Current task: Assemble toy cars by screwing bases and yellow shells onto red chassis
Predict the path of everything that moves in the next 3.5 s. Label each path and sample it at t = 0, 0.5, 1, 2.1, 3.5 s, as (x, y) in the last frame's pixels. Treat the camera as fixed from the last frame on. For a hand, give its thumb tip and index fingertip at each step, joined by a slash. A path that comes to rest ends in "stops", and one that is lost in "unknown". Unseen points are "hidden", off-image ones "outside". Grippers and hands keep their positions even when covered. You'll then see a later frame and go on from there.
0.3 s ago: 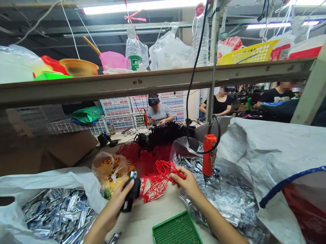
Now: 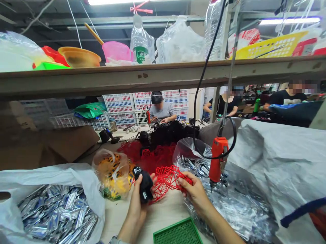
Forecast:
black toy car body: (143, 184) (150, 183) (161, 187) (154, 182) (155, 193)
red plastic lattice car frame: (172, 178) (170, 176) (169, 196) (158, 183) (156, 194)
left hand: (145, 174)/(149, 174) (152, 176)/(147, 175) (159, 182)/(156, 183) (156, 182)/(146, 177) (155, 183)/(149, 176)
right hand: (178, 177)/(178, 180) (176, 180)/(179, 181) (177, 178)/(178, 184) (171, 181)/(173, 184) (163, 196)/(162, 186)

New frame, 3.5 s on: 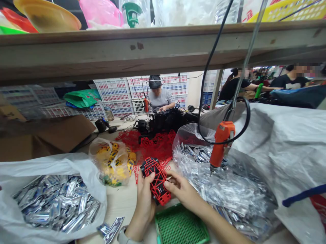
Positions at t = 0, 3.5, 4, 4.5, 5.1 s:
black toy car body: (155, 180) (139, 209) (137, 214) (143, 216) (144, 214)
red plastic lattice car frame: (156, 181) (138, 208) (131, 214) (140, 218) (141, 215)
silver and blue side panel: hidden (150, 202) (153, 205) (154, 219) (149, 211)
left hand: (155, 171)/(148, 164) (138, 196)/(139, 192) (136, 195)/(142, 197) (142, 198)/(147, 200) (143, 196)/(150, 198)
right hand: (163, 182)/(161, 173) (163, 215)/(150, 207) (164, 210)/(157, 209) (163, 209)/(149, 210) (161, 212)/(149, 194)

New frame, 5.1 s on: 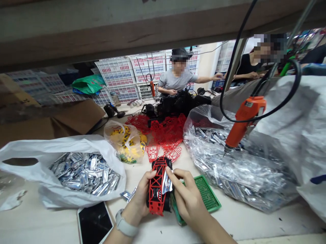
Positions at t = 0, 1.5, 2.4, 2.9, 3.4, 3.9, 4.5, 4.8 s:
black toy car body: (161, 185) (159, 180) (165, 193) (159, 179) (160, 178) (160, 178) (168, 185) (172, 178)
red plastic lattice car frame: (158, 186) (160, 181) (161, 194) (160, 180) (161, 180) (161, 180) (166, 187) (167, 179)
silver and blue side panel: (167, 182) (171, 177) (172, 195) (172, 175) (175, 175) (175, 175) (176, 183) (177, 178)
left hand: (158, 171)/(166, 173) (160, 177)/(155, 168) (156, 194)/(164, 181) (160, 180)/(155, 166) (162, 184)/(153, 166) (162, 186)/(154, 169) (161, 181)/(166, 172) (161, 175)/(161, 161)
right hand: (178, 184)/(167, 168) (176, 184)/(169, 170) (170, 197)/(167, 164) (175, 179)/(170, 172) (178, 179)/(172, 172) (178, 180)/(173, 174) (173, 179)/(169, 170) (175, 176)/(176, 166)

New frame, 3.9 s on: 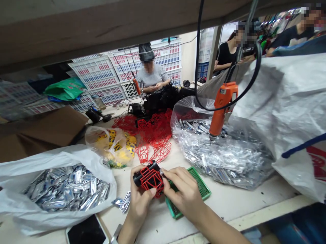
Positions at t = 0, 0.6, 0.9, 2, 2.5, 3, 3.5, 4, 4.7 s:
black toy car body: (150, 179) (157, 185) (161, 177) (153, 203) (166, 211) (164, 213) (164, 212) (158, 207) (158, 208)
red plastic lattice car frame: (151, 180) (155, 187) (156, 178) (145, 206) (157, 214) (155, 215) (154, 214) (150, 210) (149, 212)
silver and blue side panel: (162, 174) (164, 181) (165, 176) (151, 200) (165, 211) (164, 211) (162, 210) (155, 205) (156, 206)
orange electric screwdriver: (223, 109) (223, 109) (223, 109) (223, 122) (203, 149) (203, 151) (205, 153) (195, 155) (177, 155)
left hand: (152, 186)/(143, 170) (150, 182)/(155, 171) (149, 175)/(151, 160) (151, 190)/(148, 181) (164, 199)/(151, 190) (162, 198)/(153, 188) (162, 197)/(152, 188) (153, 192)/(139, 184) (152, 194)/(138, 185)
right hand: (166, 177)/(160, 173) (159, 178)/(157, 169) (162, 175)/(164, 164) (208, 142)/(210, 133) (185, 164)/(186, 156) (186, 167)/(187, 159) (186, 169)/(188, 160) (180, 166)/(184, 157) (160, 171)/(165, 159)

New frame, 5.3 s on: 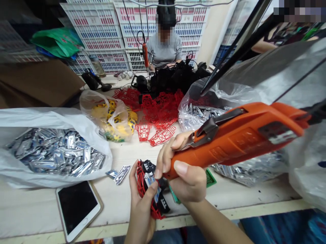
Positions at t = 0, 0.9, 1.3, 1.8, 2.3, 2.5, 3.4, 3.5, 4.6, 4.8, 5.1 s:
black toy car body: (153, 188) (158, 186) (157, 185) (158, 186) (157, 187) (156, 187) (123, 204) (103, 219) (163, 186) (174, 185) (174, 191)
red plastic lattice car frame: (144, 190) (149, 187) (148, 187) (148, 188) (147, 189) (147, 189) (111, 210) (86, 227) (159, 195) (170, 191) (168, 196)
silver and blue side panel: (152, 186) (157, 184) (156, 184) (157, 183) (156, 184) (155, 184) (122, 203) (102, 221) hidden hidden hidden
silver and blue side panel: (122, 175) (122, 175) (122, 175) (122, 175) (122, 175) (122, 175) (122, 175) (122, 175) (173, 172) (193, 169) (197, 176)
orange electric screwdriver: (234, 138) (240, 146) (275, 153) (263, 167) (262, 164) (258, 168) (246, 128) (244, 122) (264, 88) stops
left hand: (154, 175)/(135, 162) (157, 172)/(137, 160) (156, 172)/(138, 160) (157, 173)/(139, 160) (156, 174)/(139, 161) (155, 174)/(139, 161) (120, 192)/(104, 182) (103, 208)/(86, 197) (155, 199)/(173, 196) (166, 208)/(173, 190) (166, 201)/(154, 186)
right hand: (171, 162)/(173, 145) (201, 154)/(204, 146) (221, 157)/(224, 149) (213, 178)/(209, 165) (206, 178)/(203, 166) (201, 182)/(199, 169) unknown

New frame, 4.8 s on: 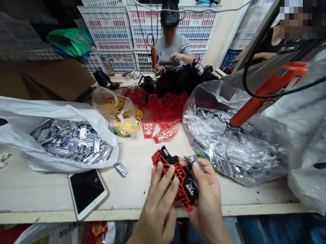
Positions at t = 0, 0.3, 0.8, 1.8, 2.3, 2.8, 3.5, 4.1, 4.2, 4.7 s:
black toy car body: (176, 176) (176, 180) (169, 180) (160, 177) (163, 177) (157, 178) (161, 188) (163, 184) stops
red plastic lattice car frame: (172, 180) (170, 183) (162, 184) (155, 182) (157, 181) (149, 183) (151, 189) (154, 185) stops
silver and blue side panel: (194, 162) (197, 168) (191, 168) (172, 186) (176, 178) (162, 183) (159, 187) (162, 182) stops
orange electric screwdriver: (266, 93) (266, 93) (266, 93) (266, 93) (266, 93) (266, 93) (276, 93) (257, 144) (256, 145) (244, 148)
left hand: (167, 196)/(175, 178) (168, 189)/(158, 174) (176, 183)/(136, 157) (173, 186)/(131, 159) (176, 189)/(133, 159) (160, 178)/(137, 159) (161, 178)/(145, 157) (165, 171)/(150, 156) stops
right hand: (193, 161)/(193, 162) (198, 166)/(195, 171) (192, 167)/(189, 156) (183, 196)/(170, 177) (183, 191)/(174, 175) (178, 194)/(164, 183) (261, 115)/(268, 104) (214, 153)/(216, 144) (215, 155)/(215, 147) (206, 154)/(205, 149)

